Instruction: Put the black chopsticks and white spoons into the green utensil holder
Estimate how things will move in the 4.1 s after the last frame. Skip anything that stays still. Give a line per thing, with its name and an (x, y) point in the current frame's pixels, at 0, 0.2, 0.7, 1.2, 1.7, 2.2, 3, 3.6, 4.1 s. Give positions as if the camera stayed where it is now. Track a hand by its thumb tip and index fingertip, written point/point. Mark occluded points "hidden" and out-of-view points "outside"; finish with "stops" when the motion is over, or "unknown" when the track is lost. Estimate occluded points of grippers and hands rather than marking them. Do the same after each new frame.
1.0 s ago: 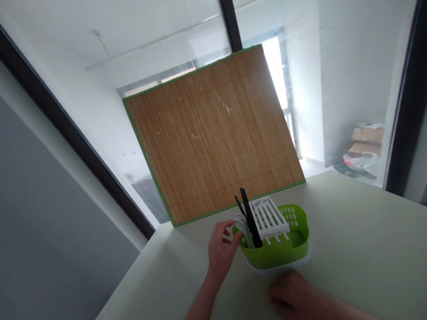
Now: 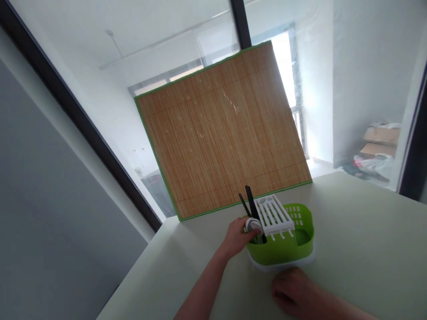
bunch of white spoons: (255, 232) (254, 230) (194, 219) (158, 292) (158, 300) (171, 287) stops
bundle of black chopsticks: (256, 219) (256, 219) (256, 219) (256, 219) (256, 219) (256, 219) (255, 219) (256, 219) (246, 209)
left hand: (257, 230)/(255, 228) (256, 224)/(255, 228) (188, 204)/(191, 210) (163, 285)/(163, 288) (163, 292)/(158, 282) (171, 281)/(161, 271) (254, 211)/(255, 208) (255, 208)/(258, 208) (242, 196)/(244, 200)

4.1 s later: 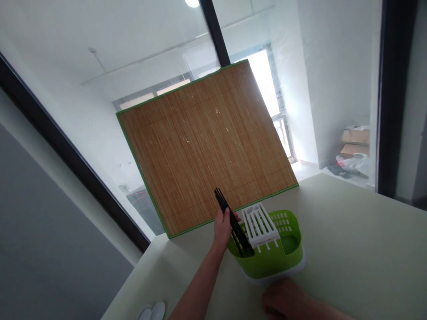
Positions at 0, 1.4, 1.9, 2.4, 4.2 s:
green utensil holder: (267, 246) (267, 246) (267, 246) (267, 246) (171, 246)
bundle of black chopsticks: (233, 221) outside outside outside outside
left hand: (229, 207)/(233, 211) (131, 309)/(126, 318) outside outside (155, 252)/(152, 253)

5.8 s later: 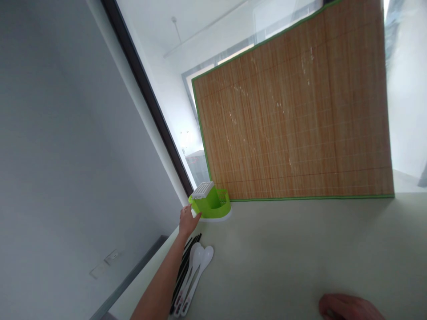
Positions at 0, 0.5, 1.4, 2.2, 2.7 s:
bunch of white spoons: (195, 272) (195, 272) (195, 272) (201, 270) (255, 267)
left hand: (198, 213)/(191, 204) outside/(281, 294) (195, 295)/(192, 278) (192, 289)/(197, 270) (242, 289)/(246, 271)

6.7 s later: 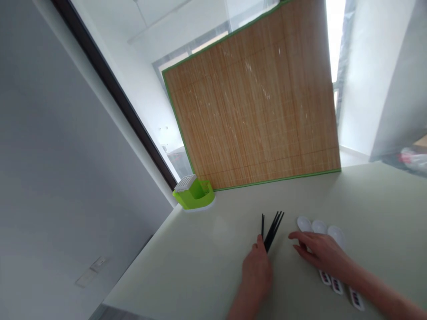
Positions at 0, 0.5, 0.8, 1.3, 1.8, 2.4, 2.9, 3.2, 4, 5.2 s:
green utensil holder: (194, 195) (194, 195) (194, 195) (194, 195) (195, 195) (206, 197) (250, 196) (284, 195) (286, 191) (286, 191)
bundle of black chopsticks: (266, 246) (290, 254) (293, 257) (291, 254) (291, 254) (291, 254) (291, 254) (291, 254) (291, 254) (298, 254)
left hand: (258, 258)/(258, 236) (287, 269)/(284, 249) (311, 281)/(293, 256) (250, 231)/(246, 215) (189, 190)/(179, 182) (200, 188)/(190, 184) (252, 179)/(239, 177) (292, 179)/(276, 173) (297, 212)/(294, 204) (315, 298)/(307, 292)
right hand: (298, 245)/(291, 241) (295, 251)/(285, 247) (294, 253)/(287, 252) (295, 253)/(288, 253) (298, 253)/(280, 252) (301, 262)/(286, 261) (301, 262)/(287, 261) (299, 263)/(286, 261) (297, 260)/(287, 261) (293, 254)/(302, 256)

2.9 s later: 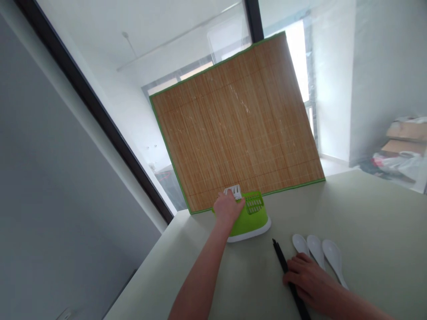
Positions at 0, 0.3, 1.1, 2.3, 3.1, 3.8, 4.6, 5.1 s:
green utensil holder: (244, 215) (277, 212) (278, 207) stops
bundle of black chopsticks: (291, 280) (291, 280) (291, 280) (299, 281) (306, 290) (290, 282) stops
pair of black chopsticks: hidden hidden hidden hidden (314, 287) (300, 264) (298, 260) (296, 263)
left hand: (243, 198)/(230, 196) (282, 195)/(266, 189) (290, 231)/(286, 222) outside outside (317, 302)/(306, 276) (306, 285)/(307, 288) (299, 280)/(301, 278)
right hand: (303, 289)/(288, 289) (301, 289)/(288, 289) (299, 286)/(289, 290) (294, 279)/(304, 280) (305, 275)/(307, 277) (299, 262)/(301, 267) (299, 272)/(299, 273) (298, 269)/(305, 278)

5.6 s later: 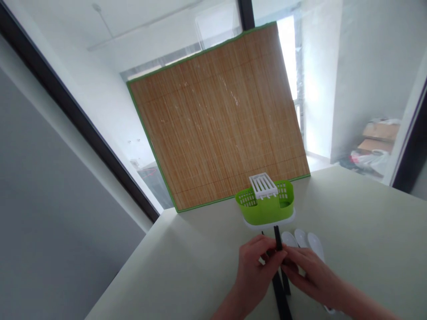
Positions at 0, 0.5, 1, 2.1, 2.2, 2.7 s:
bundle of black chopsticks: (278, 280) (278, 280) (275, 270) (283, 274) (284, 275) (283, 271)
pair of black chopsticks: (282, 259) (227, 178) hidden (248, 188) stops
left hand: (284, 254)/(288, 252) (226, 175)/(224, 171) unknown
right hand: (285, 267)/(282, 269) (282, 266)/(274, 263) (283, 293)/(276, 290) (294, 286)/(278, 272) (294, 284)/(278, 268) (293, 279)/(279, 268)

